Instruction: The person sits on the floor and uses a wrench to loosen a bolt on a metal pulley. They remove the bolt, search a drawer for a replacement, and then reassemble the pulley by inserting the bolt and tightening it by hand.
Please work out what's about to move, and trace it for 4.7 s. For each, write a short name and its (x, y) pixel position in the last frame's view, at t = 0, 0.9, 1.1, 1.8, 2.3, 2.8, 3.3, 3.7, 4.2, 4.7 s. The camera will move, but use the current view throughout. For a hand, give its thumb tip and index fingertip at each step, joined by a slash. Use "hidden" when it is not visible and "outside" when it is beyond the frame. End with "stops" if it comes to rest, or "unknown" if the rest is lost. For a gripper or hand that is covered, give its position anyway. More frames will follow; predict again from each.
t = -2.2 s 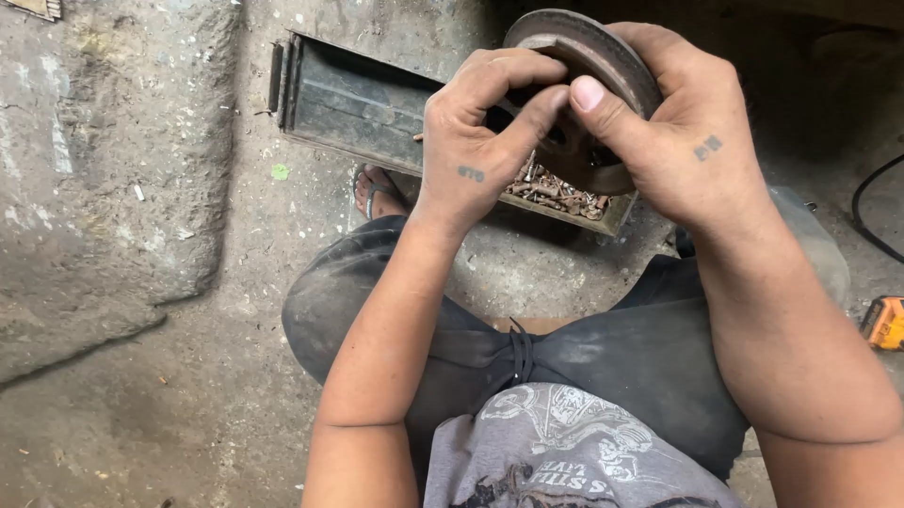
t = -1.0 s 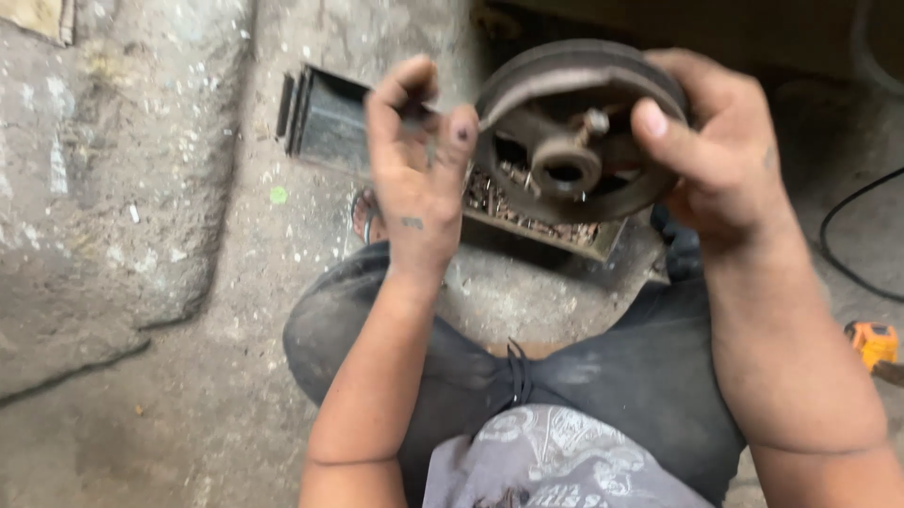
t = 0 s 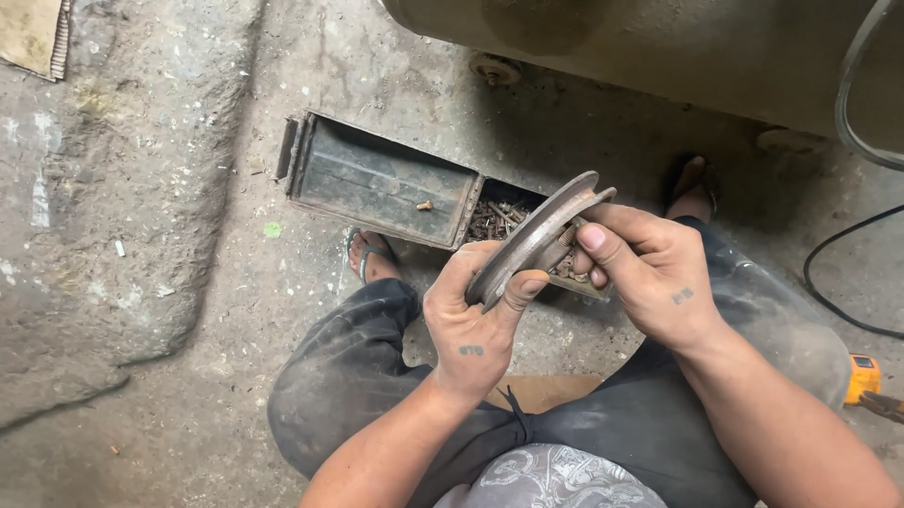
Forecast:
left hand: (547, 268)/(518, 268) (535, 273)/(509, 266) (538, 271)/(511, 267) (549, 265)/(519, 261) (555, 267)/(521, 261) (572, 278)/(529, 270) (573, 266)/(527, 265) (564, 251)/(527, 249) (557, 250)/(516, 256) (536, 198)/(510, 215)
right hand: (586, 228)/(569, 225) (572, 229)/(572, 226) (577, 227)/(576, 223) (580, 231)/(576, 221) (577, 220)/(585, 218) (583, 224)/(591, 233) (580, 220)/(588, 240) (579, 218)/(593, 237) (565, 231)/(572, 235) (583, 209)/(564, 202)

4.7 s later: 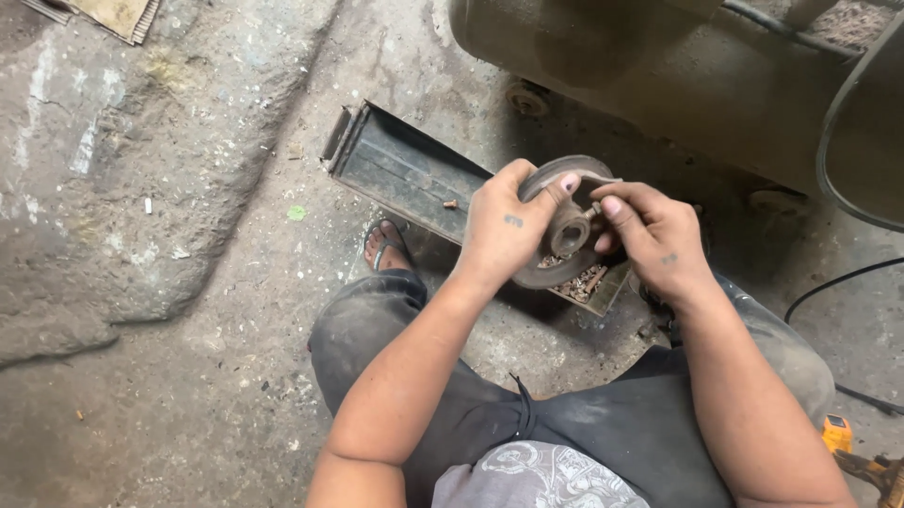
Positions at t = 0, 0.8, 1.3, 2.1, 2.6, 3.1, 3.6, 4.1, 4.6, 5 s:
round metal pulley: (565, 223) (571, 208) (608, 227) (603, 215) (578, 207) (568, 203) (524, 178) (550, 175) (544, 209) (537, 209)
rusty hex bolt: (593, 210) (610, 231) (623, 248) hidden hidden hidden (550, 157) (555, 174) (557, 185) (546, 182)
small silver wrench: hidden hidden hidden hidden hidden hidden hidden (677, 348) (676, 336) (706, 356)
left hand: (574, 177)/(547, 194) (572, 188)/(551, 198) (600, 239)/(574, 220) (613, 228)/(584, 219) (588, 213)/(556, 213) (577, 210)/(544, 206) (494, 144)/(479, 159) (533, 159)/(524, 141) (541, 196)/(534, 170) (524, 220)/(520, 181)
right hand: (609, 200)/(592, 194) (589, 212)/(585, 200) (635, 257)/(629, 248) (611, 228)/(623, 237) (594, 215)/(601, 224) (576, 216)/(581, 229) (683, 200)/(682, 204) (746, 392)/(728, 394) (659, 348)/(666, 345) (677, 345)/(666, 360)

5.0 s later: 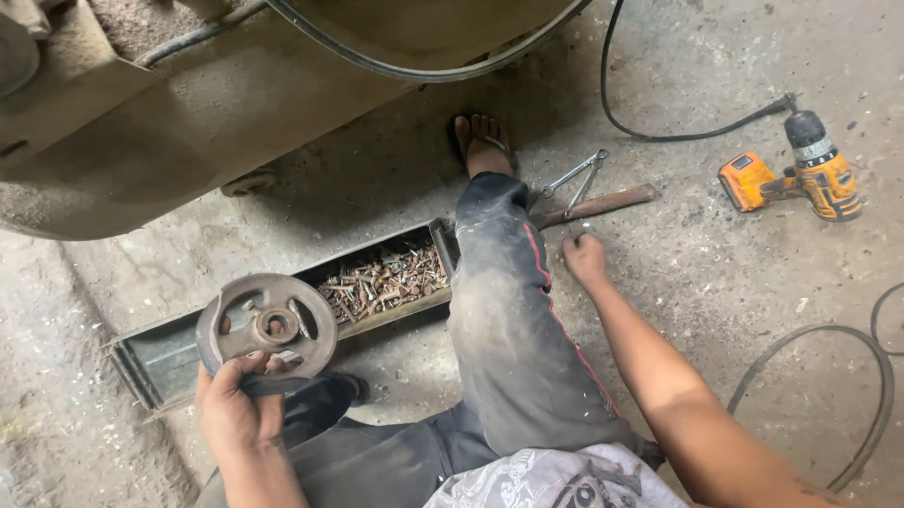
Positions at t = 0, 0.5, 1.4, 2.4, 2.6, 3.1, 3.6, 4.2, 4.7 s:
round metal pulley: (268, 332) (257, 340) (239, 328) (264, 328) (286, 340) (226, 392) (182, 409) (140, 430) (128, 452)
rusty hex bolt: (251, 306) (243, 311) hidden hidden (295, 318) (228, 372) (192, 395) (143, 414) (117, 432)
silver combination wrench: (573, 172) (573, 172) (573, 172) (651, 198) (598, 196) (288, 307) (233, 336) (249, 359) (218, 406)
slim silver wrench: (583, 186) (583, 186) (614, 228) (612, 247) (612, 247) hidden hidden hidden hidden
left hand: (258, 358)/(228, 331) (261, 377)/(224, 343) (233, 359)/(200, 327) (251, 351)/(239, 319) (282, 373)/(265, 333) (246, 428)/(197, 403) (210, 453)/(149, 434) (169, 454)/(109, 443) (120, 461)/(100, 447)
right hand: (567, 234)/(573, 250) (584, 225)/(581, 238) (619, 225)/(625, 220) (640, 200)/(652, 199) (591, 185)/(570, 193) (302, 271)/(284, 295) (258, 297)/(235, 323) (275, 328)/(248, 331) (226, 385)/(222, 366)

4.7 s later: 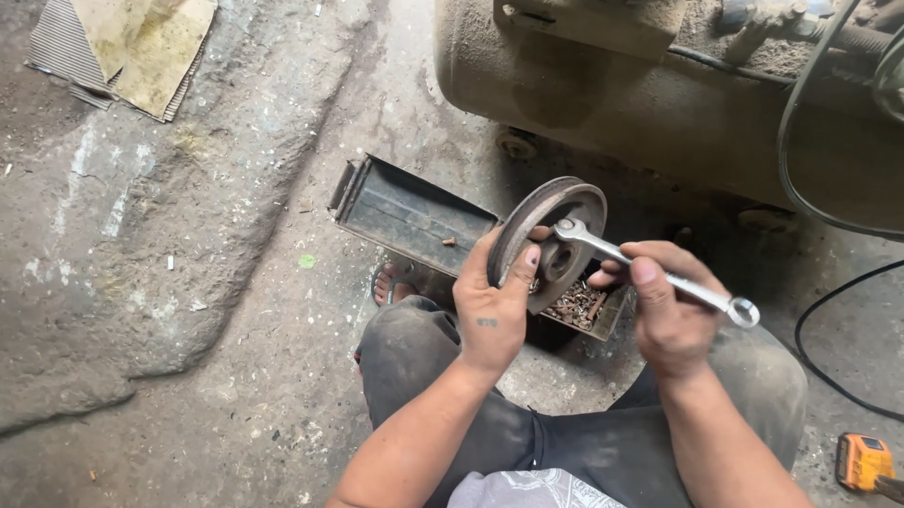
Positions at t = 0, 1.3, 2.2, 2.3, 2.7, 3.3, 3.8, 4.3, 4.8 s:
round metal pulley: (548, 244) (561, 257) (553, 255) (556, 256) (562, 258) (569, 264) (555, 255) (543, 239) (536, 255)
rusty hex bolt: (564, 227) (577, 242) (559, 229) (560, 228) (567, 231) (572, 234) (564, 237) (563, 227) (558, 234)
silver combination wrench: (654, 271) (661, 238) (671, 240) (658, 239) (657, 239) (662, 277) (622, 306) (651, 261) (634, 238)
left hand: (537, 245)/(530, 225) (537, 244)/(535, 217) (515, 236)/(521, 220) (517, 233)/(521, 216) (524, 236)/(527, 219) (554, 255)/(530, 233) (555, 258)/(523, 241) (544, 253)/(527, 241) (533, 254)/(521, 247)
right hand: (634, 262)/(623, 248) (680, 234)/(656, 231) (688, 231)/(668, 230) (675, 231)/(655, 229) (669, 230)/(650, 228) (655, 263)/(640, 258) (614, 290)/(603, 275) (658, 258)/(633, 248) (661, 236)/(628, 227)

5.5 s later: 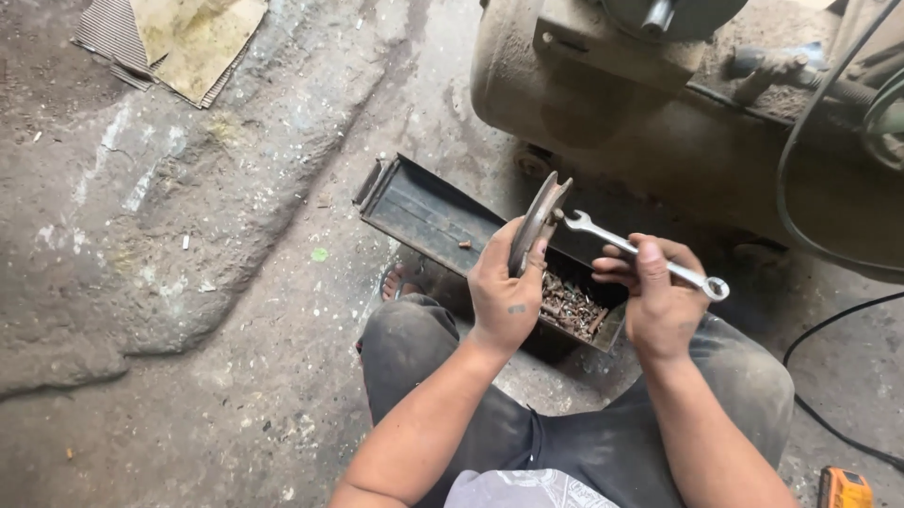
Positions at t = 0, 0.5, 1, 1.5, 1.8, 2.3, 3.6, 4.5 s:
round metal pulley: (540, 223) (554, 220) (560, 223) (563, 221) (563, 223) (558, 227) (548, 256) (508, 246)
rusty hex bolt: (558, 214) (574, 211) (581, 214) (583, 214) (581, 214) (572, 213) (564, 239) (521, 229)
silver combination wrench: (646, 255) (599, 280) (611, 285) (619, 287) (629, 281) (645, 281) (631, 275) (581, 287)
left hand: (539, 238)/(525, 219) (550, 235)/(539, 213) (557, 237)/(545, 218) (559, 238)/(548, 218) (563, 241)/(550, 222) (551, 234)/(544, 217) (538, 291)/(550, 240) (501, 281)/(503, 245)
right hand: (649, 244)/(636, 236) (573, 278)/(588, 260) (594, 282)/(597, 266) (608, 283)/(608, 268) (621, 270)/(615, 256) (642, 270)/(631, 258) (635, 269)/(614, 261) (589, 296)/(562, 270)

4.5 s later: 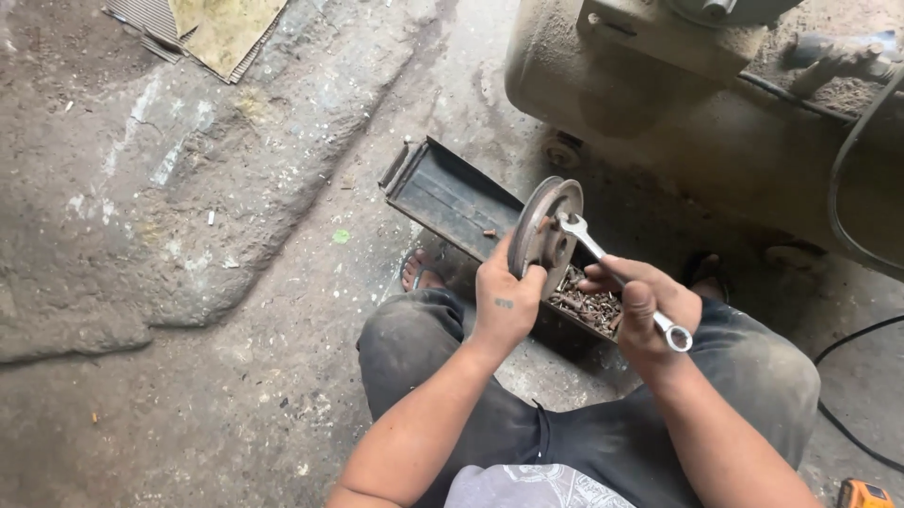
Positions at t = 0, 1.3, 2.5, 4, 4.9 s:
round metal pulley: (547, 234) (609, 255) (637, 265) (647, 357) (601, 322)
rusty hex bolt: (562, 217) hidden hidden (749, 362) (677, 316)
silver combination wrench: (624, 281) (653, 267) (695, 287) (779, 397) (704, 324)
left hand: (537, 270)/(542, 233) (580, 289)/(612, 234) (606, 294)/(648, 248) (591, 341)/(594, 337) (561, 313)/(561, 318)
right hand: (634, 290)/(603, 262) (608, 259)/(615, 255) (644, 279)/(655, 286) (761, 362)/(745, 355) (690, 305)/(663, 328)

